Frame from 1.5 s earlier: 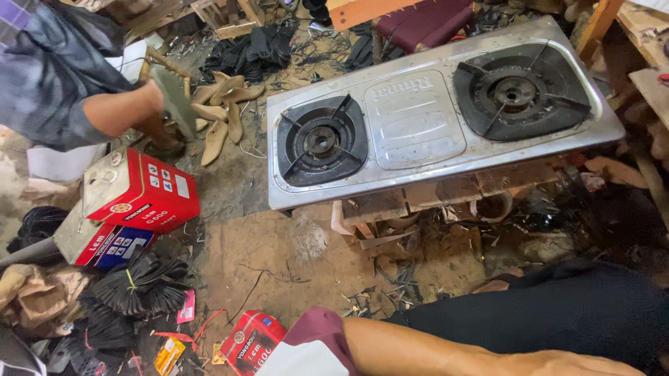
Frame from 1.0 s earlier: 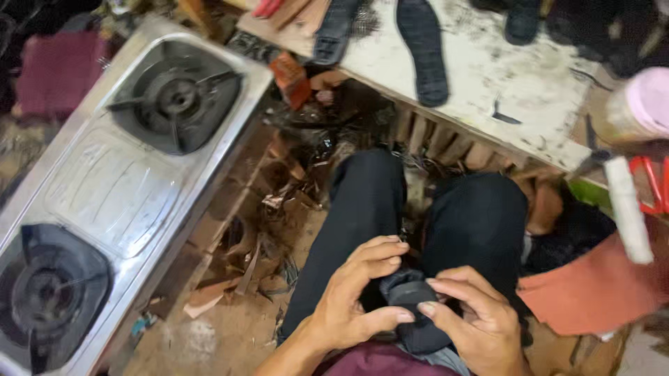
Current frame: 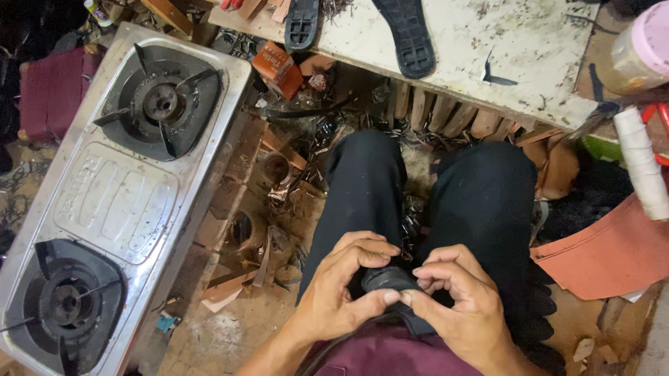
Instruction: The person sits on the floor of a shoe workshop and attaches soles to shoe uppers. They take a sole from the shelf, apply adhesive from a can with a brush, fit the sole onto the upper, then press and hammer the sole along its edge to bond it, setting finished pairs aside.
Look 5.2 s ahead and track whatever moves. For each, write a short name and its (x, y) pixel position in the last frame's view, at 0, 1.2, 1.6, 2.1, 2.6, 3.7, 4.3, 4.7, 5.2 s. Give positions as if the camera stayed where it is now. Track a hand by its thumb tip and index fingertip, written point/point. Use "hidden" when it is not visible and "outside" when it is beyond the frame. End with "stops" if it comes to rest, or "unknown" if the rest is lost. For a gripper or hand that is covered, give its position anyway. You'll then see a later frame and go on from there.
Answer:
black shoe on wooden last: (397, 292) (368, 315) (384, 314) (403, 309) (410, 298) (411, 317) (412, 329) (406, 327) (410, 268)
left hand: (390, 297)/(380, 268) (349, 341)/(335, 321) (354, 346)/(365, 297) (391, 333)/(395, 292) (403, 324)/(405, 266) (394, 347)/(410, 291) (395, 359)/(411, 302) (399, 355)/(412, 297) (392, 269)/(378, 189)
right hand: (403, 299)/(415, 276) (394, 324)/(403, 309) (412, 327)/(424, 315) (411, 323)/(424, 306) (424, 315)/(426, 276) (417, 334)/(436, 319) (434, 347)/(443, 327) (414, 348)/(424, 317) (451, 308)/(421, 245)

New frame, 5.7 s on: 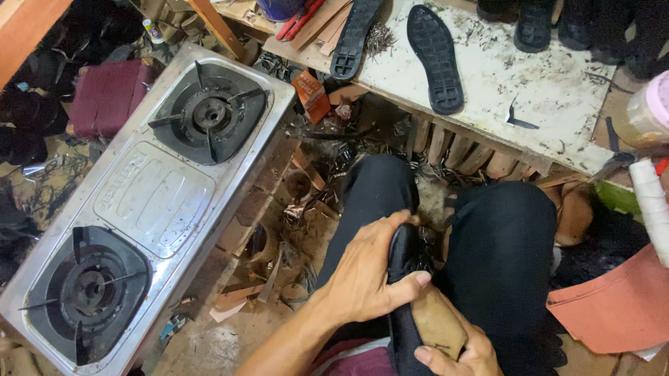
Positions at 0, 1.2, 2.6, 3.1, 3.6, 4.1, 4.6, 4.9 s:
black shoe on wooden last: (420, 303) (430, 312) (445, 311) (448, 300) (456, 285) (463, 297) (406, 318) (417, 326)
left hand: (422, 284)/(403, 208) (418, 278)/(406, 229) (420, 332)/(418, 279) (411, 324)/(418, 285) (413, 324)/(423, 294) (397, 309)/(411, 268) (373, 275)/(387, 239) (417, 270)/(414, 233)
right hand: (423, 350)/(431, 289) (448, 324)/(418, 306) (454, 329)/(449, 290) (461, 315)/(454, 285) (461, 308)/(465, 271) (488, 316)/(452, 283) (574, 228)/(598, 212) (635, 189)/(654, 167)

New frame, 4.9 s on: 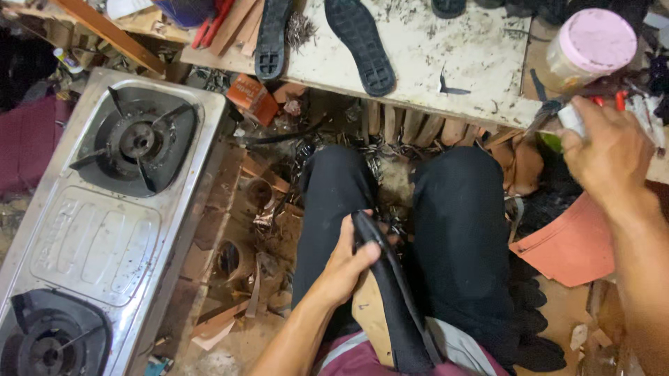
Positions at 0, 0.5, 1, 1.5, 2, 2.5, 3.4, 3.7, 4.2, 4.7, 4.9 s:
black shoe on wooden last: (389, 301) (405, 295) (412, 285) (411, 285) (413, 285) (413, 282) (412, 276) (411, 258) (427, 302) (473, 338) (423, 320)
hammer with white-wrapped handle: (577, 127) (504, 325) (496, 361) (495, 351) (494, 337) (513, 290) (488, 271) (473, 241) (529, 332) (561, 359) (538, 360)
left hand: (378, 247)/(372, 211) (400, 220)/(397, 208) (419, 222)/(408, 209) (418, 223)/(402, 208) (424, 224)/(407, 207) (424, 227)/(405, 209) (436, 247)/(402, 210) (437, 240)/(425, 182) (443, 333)/(448, 267) outside/(506, 275) outside/(512, 306)
right hand: (562, 126)/(573, 101) (497, 292)/(480, 261) (465, 330)/(469, 312) (465, 316)/(467, 306) (479, 302)/(470, 294) (464, 278)/(462, 280) (451, 236)/(444, 239) (464, 211)/(443, 195) (487, 319)/(487, 288) (527, 345)/(511, 296) (507, 336)/(508, 332)

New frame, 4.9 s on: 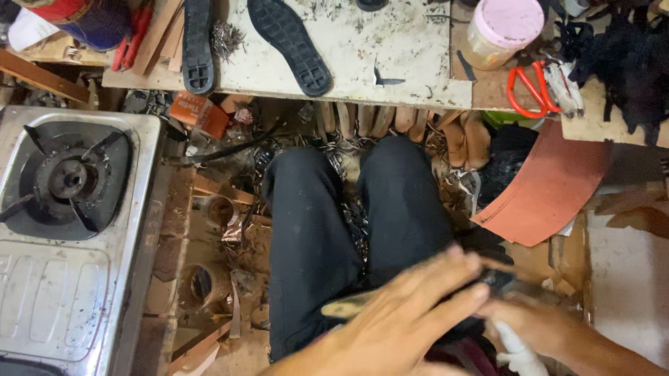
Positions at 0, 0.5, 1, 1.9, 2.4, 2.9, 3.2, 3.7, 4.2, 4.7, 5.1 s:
black shoe on wooden last: (382, 305) (365, 230) (372, 229) (374, 239) (371, 244) (374, 263) (374, 262) (371, 255) (364, 238) (375, 282) (374, 300)
hammer with white-wrapped handle: (504, 319) (464, 333) (456, 316) (441, 274) (432, 245) (453, 274) (449, 274) (453, 262) (438, 240) (481, 307) (480, 301)
left hand: outside/(457, 275) (356, 228)/(388, 242) (363, 234)/(383, 232) (369, 251)/(384, 245) (368, 255)/(382, 244) (370, 216)/(369, 202) (376, 217)/(371, 211) (376, 220)/(373, 211) (366, 206)/(359, 185) (383, 314)/(373, 264) (384, 338)/(375, 287)
right hand: (473, 302)/(475, 298) (424, 316)/(428, 281) (415, 307)/(412, 286) (418, 246)/(425, 261) (408, 214)/(408, 220) (434, 241)/(422, 236) (418, 247)/(411, 242) (436, 238)/(421, 235) (424, 216)/(406, 209) (446, 308)/(431, 291) (449, 305)/(436, 268)

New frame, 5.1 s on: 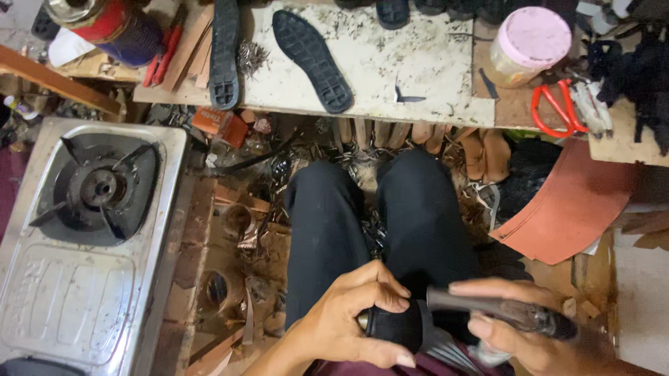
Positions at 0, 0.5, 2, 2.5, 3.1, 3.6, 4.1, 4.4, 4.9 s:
black shoe on wooden last: (395, 326) (385, 287) (383, 271) (386, 278) (377, 267) (371, 245) (372, 205) (378, 200) (380, 198)
hammer with white-wrapped handle: (504, 329) (465, 336) (485, 365) (469, 311) (477, 349) (462, 329) (440, 270) (425, 249) (426, 232)
left hand: (405, 367)/(397, 312) (328, 302)/(376, 287) (375, 283)/(394, 282) (378, 288)/(392, 278) (364, 273)/(394, 277) (344, 274)/(336, 229) (322, 205)/(326, 194) (332, 195)/(335, 185) (330, 194)/(331, 186)
right hand: (471, 331)/(457, 291) (419, 352)/(433, 292) (450, 354)/(437, 332) (433, 294)/(427, 284) (447, 341)/(442, 318) (454, 343)/(453, 315) (437, 289)/(434, 264) (383, 257)/(381, 231) (423, 252)/(430, 242)

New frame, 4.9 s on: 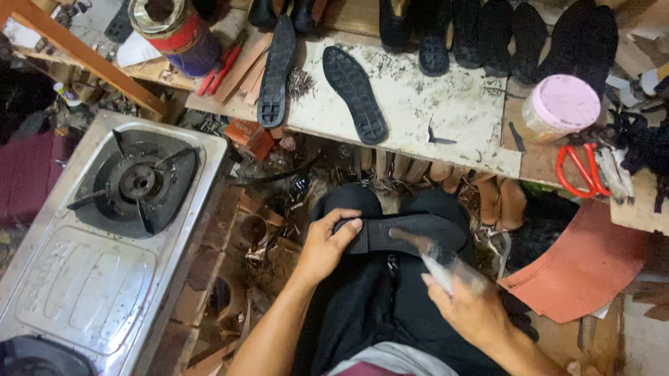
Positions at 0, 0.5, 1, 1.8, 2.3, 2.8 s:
hammer with white-wrapped handle: (441, 274) (450, 278) (551, 354) (560, 338) (500, 275) (541, 337)
left hand: (355, 223)/(356, 215) (365, 226)/(354, 209) (395, 263)/(402, 198) (397, 266)/(400, 205) (396, 269)/(398, 206) (397, 262)/(399, 205)
right hand: (437, 294)/(444, 284) (440, 290)/(445, 272) (502, 356)/(499, 319) (505, 325)/(500, 317) (493, 283)/(489, 281) (496, 321)/(505, 296)

